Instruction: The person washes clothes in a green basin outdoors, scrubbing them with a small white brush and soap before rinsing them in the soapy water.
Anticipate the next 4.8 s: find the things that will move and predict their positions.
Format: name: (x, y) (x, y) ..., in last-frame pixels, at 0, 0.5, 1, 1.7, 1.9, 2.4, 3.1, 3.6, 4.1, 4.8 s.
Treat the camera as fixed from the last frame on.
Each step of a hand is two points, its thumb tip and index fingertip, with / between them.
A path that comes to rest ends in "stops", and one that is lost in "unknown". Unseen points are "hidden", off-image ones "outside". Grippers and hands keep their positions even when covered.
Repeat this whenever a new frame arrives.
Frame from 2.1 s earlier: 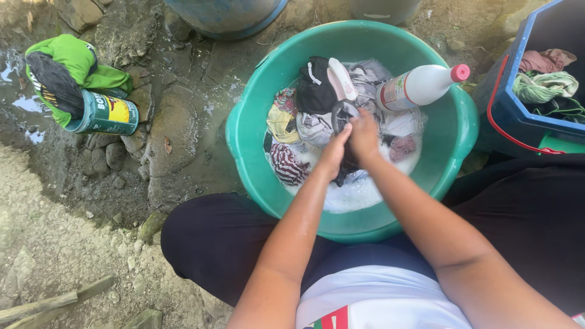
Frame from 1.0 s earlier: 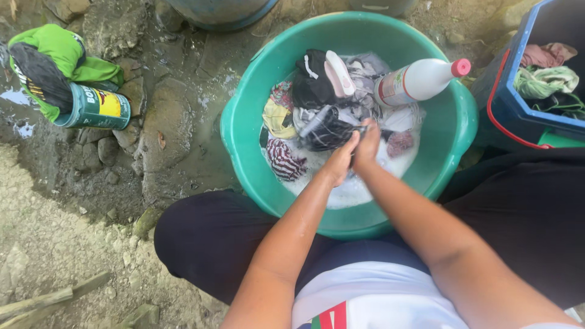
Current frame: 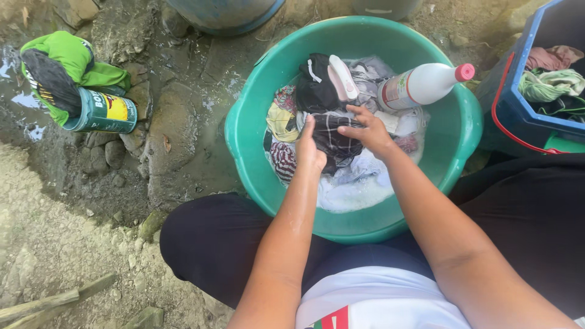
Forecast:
black checked garment: (335, 137) (346, 149) (340, 144) (328, 141) (336, 140) (326, 147) (322, 125) (318, 134) (314, 125) (302, 129)
left hand: (312, 119)/(323, 118) (333, 137)/(339, 134) (327, 120)/(330, 118) (306, 114)/(308, 118) (315, 122)/(321, 122) (335, 133)/(337, 130) (277, 117)/(286, 114) (322, 134)/(331, 133) (339, 122)/(347, 124) (311, 133)/(313, 130)
right hand: (343, 125)/(343, 115) (330, 128)/(339, 132) (346, 129)/(338, 122) (332, 138)/(338, 126) (333, 141)/(330, 120) (320, 139)/(327, 137) (343, 139)/(339, 129) (332, 128)/(334, 133) (342, 110)/(337, 134) (288, 163)/(303, 142)

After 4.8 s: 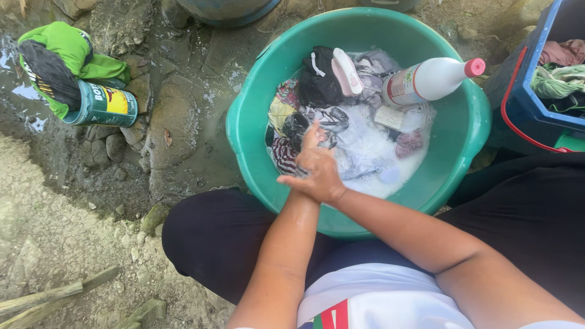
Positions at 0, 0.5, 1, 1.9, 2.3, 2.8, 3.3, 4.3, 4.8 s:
black checked garment: (309, 130) (319, 141) (327, 136) (327, 129) (331, 136) (330, 140) (331, 148) (332, 151) (335, 158)
white bottle with red cap: (427, 81) (427, 81) (427, 81) (427, 81) (427, 81) (427, 81) (427, 81) (402, 29) (381, 49)
left hand: (317, 134)/(320, 131) (343, 132)/(347, 134) (301, 110)/(307, 103) (339, 121)/(340, 105) (309, 113)/(311, 110) (305, 123)/(310, 122) (317, 149)/(310, 154) (322, 149)/(320, 152) (348, 154)/(348, 155)
right hand: (294, 163)/(310, 143) (340, 120)/(348, 129) (375, 105)/(370, 121) (363, 106)/(357, 106) (382, 92)/(374, 95) (435, 65)/(425, 71) (405, 115)/(435, 106) (385, 82)/(422, 58) (405, 91)/(391, 67)

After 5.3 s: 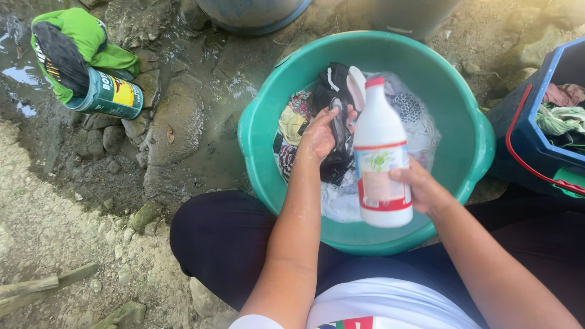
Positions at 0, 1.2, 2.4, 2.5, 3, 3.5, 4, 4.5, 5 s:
black checked garment: (337, 142) (335, 141) (343, 152) (341, 158) (330, 162) (339, 161) (339, 159) (334, 158) (324, 167)
white bottle with red cap: (381, 160) (364, 195) (429, 96) stops
white scrub brush: (356, 87) (356, 87) (356, 87) (356, 87) (360, 87) (380, 85) (386, 138) (348, 208) (323, 125)
left hand: (335, 113)/(340, 108) (337, 111)/(340, 110) (345, 124)/(342, 112) (334, 134)/(329, 125) (322, 181)/(316, 180) (350, 138)/(346, 133) (344, 137)/(342, 132) (321, 161)/(311, 151) (312, 140)/(315, 138)
right hand: (393, 174)/(377, 153) (366, 195)/(359, 181) (387, 141)/(405, 135) (377, 132)/(387, 121) (355, 107)/(362, 90) (376, 109)/(386, 83) (399, 161)/(392, 144) (356, 225)/(354, 217) (318, 157)/(328, 141)

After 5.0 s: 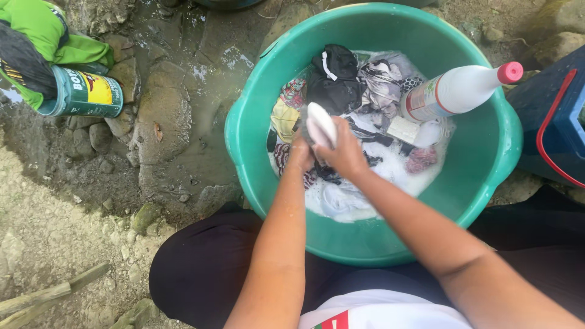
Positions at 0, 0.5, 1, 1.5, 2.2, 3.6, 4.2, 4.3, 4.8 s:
black checked garment: (331, 157) (331, 150) (332, 151) (324, 150) (323, 148) (327, 143) (326, 129) (324, 126) (323, 135)
white scrub brush: (320, 126) (330, 137) (377, 133) (335, 127) (354, 121) (374, 120) (376, 121) (377, 124) (384, 114)
left hand: (315, 128)/(319, 122) (315, 130)/(314, 126) (310, 127)/(309, 128) (311, 125)/(310, 125) (301, 126)/(301, 125) (290, 118)/(291, 118) (341, 155)/(342, 151) (342, 156)/(339, 154) (321, 122)/(315, 125)
right hand: (322, 152)/(332, 132) (334, 156)/(334, 139) (355, 147)/(357, 135) (339, 149)/(338, 133) (340, 147)/(339, 129) (369, 133)/(369, 118) (369, 146)/(361, 138) (363, 156)/(355, 140) (361, 152)/(363, 134)

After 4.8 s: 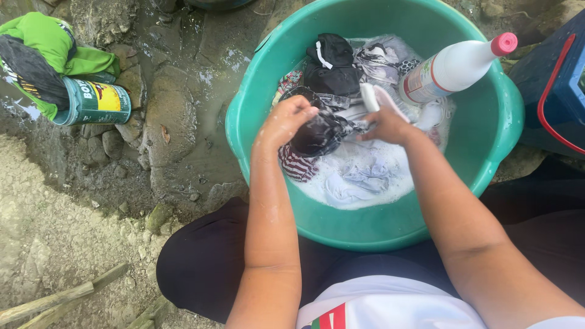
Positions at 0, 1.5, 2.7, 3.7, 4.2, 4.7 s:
black checked garment: (320, 128) (320, 117) (295, 142) (332, 129) (351, 131) (372, 149)
white scrub brush: (379, 102) (385, 115) (320, 128) (353, 165) (385, 203) (385, 203)
left hand: (316, 114)/(310, 117) (327, 125)/(321, 117) (299, 145)/(294, 141) (349, 151)/(336, 118) (338, 125)/(328, 106) (358, 161)/(363, 136)
right hand: (359, 143)/(361, 125) (365, 143)/(358, 124) (331, 138)/(336, 123) (340, 150)/(341, 129) (377, 132)/(386, 106) (389, 112)/(362, 129)

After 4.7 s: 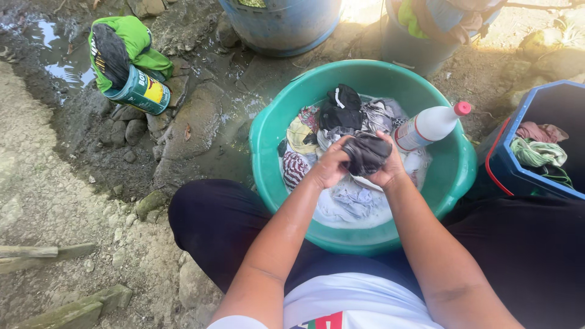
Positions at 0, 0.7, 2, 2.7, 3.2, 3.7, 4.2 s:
black checked garment: (365, 154) (338, 150) (358, 155) (362, 168) (563, 146) hidden hidden
white scrub brush: (367, 182) (367, 182) (367, 182) (367, 182) (367, 182) (367, 176) (366, 135)
left hand: (354, 158)/(361, 143) (309, 132)/(338, 129) (346, 135)/(350, 132) (361, 147)/(364, 147) (344, 150)/(346, 151) (340, 194)/(339, 186) (309, 164)/(307, 153)
right hand: (380, 131)/(360, 140) (361, 133)/(345, 134) (360, 146)/(358, 135) (369, 153)/(379, 153) (499, 126)/(506, 118) (375, 191)/(376, 180) (378, 154)/(381, 154)

